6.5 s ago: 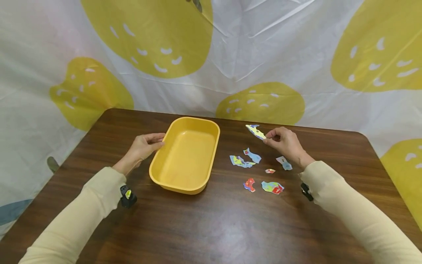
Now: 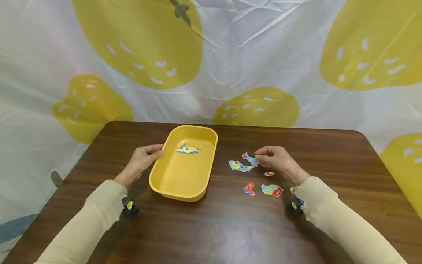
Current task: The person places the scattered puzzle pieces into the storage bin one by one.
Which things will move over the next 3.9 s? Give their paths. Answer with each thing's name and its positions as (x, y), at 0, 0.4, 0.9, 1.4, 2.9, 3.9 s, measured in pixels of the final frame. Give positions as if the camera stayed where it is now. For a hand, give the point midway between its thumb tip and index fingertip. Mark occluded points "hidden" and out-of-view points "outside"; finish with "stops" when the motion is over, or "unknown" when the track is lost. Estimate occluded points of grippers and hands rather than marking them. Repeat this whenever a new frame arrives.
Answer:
blue and yellow puzzle piece: (240, 166) (240, 166) (240, 167) (240, 166) (238, 164) (210, 143)

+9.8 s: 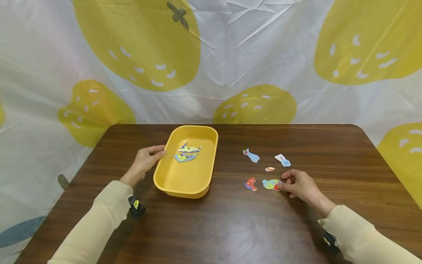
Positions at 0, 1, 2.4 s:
green and red puzzle piece: (272, 185) (272, 185) (218, 160)
right hand: (278, 181) (278, 184) (230, 159)

